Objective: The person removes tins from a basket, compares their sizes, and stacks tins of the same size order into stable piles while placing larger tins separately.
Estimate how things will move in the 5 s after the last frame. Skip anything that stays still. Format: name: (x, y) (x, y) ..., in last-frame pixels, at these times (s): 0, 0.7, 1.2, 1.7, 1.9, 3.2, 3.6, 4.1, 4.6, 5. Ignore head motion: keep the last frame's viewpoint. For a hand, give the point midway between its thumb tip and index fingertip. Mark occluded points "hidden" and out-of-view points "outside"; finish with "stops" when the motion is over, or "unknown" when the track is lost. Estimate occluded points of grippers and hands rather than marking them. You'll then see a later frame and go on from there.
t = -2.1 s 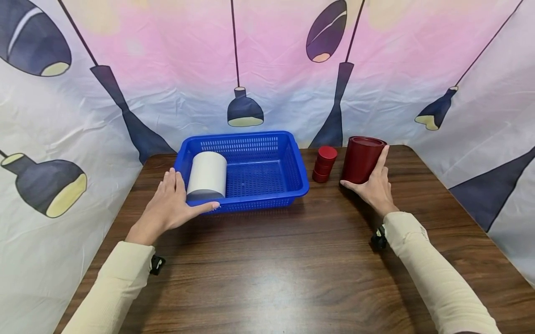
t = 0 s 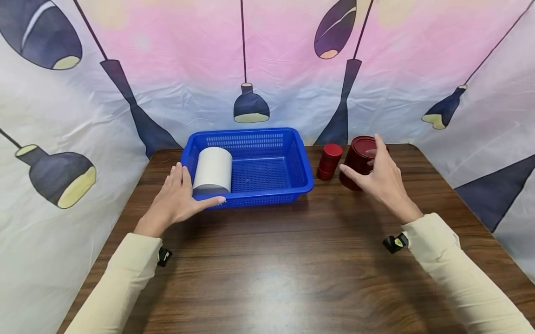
large white tin: (213, 172) (213, 172) (213, 172) (212, 171) (212, 171) (211, 171) (213, 171) (223, 164) (237, 149) (253, 145)
right hand: (354, 149) (270, 159) (226, 166) (210, 164) (208, 164) (207, 163) (208, 163) (218, 151) (232, 135) (250, 130)

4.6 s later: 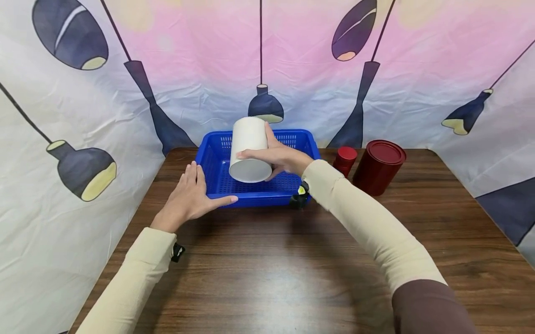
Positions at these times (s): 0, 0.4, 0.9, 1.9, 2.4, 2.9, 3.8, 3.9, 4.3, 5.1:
large white tin: (251, 149) (267, 146) (289, 151) (352, 184) (396, 192) (424, 190) (432, 182) stops
right hand: (247, 135) (265, 131) (288, 135) (356, 173) (404, 182) (437, 180) (438, 176) (435, 176) (428, 177) (425, 182)

